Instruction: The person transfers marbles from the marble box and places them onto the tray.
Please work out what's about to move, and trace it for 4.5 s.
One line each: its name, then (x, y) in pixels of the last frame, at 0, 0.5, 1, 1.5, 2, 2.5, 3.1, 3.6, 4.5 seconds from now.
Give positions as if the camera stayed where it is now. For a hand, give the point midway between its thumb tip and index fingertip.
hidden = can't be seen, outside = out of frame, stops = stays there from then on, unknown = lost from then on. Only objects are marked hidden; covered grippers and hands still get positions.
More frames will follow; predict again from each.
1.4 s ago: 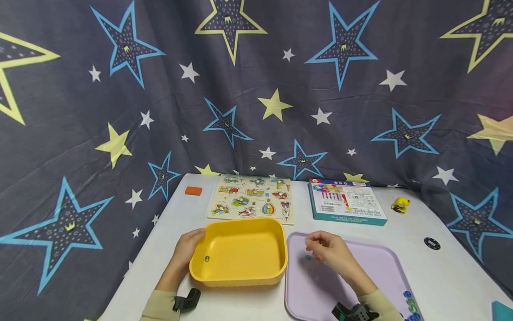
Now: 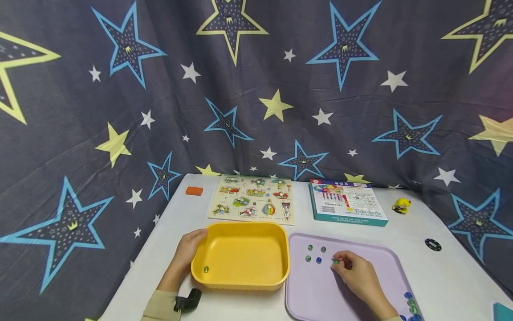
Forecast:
green glass marble: (336, 261) (345, 272) (345, 272) (345, 272) (345, 272) (345, 272) (345, 272) (345, 272) hidden
green glass marble: (206, 269) (206, 269) (206, 269) (206, 269) (208, 274) (210, 277) (247, 269) (303, 248) (336, 262)
right hand: (342, 263) (293, 244) (240, 245) (220, 255) (213, 272) (213, 274) (234, 255) (301, 246) (340, 261)

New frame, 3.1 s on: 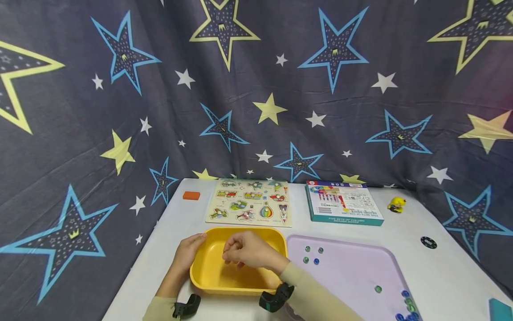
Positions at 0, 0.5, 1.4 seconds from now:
green glass marble: (225, 260) (291, 245) (329, 260)
right hand: (231, 258) (297, 246) (337, 260)

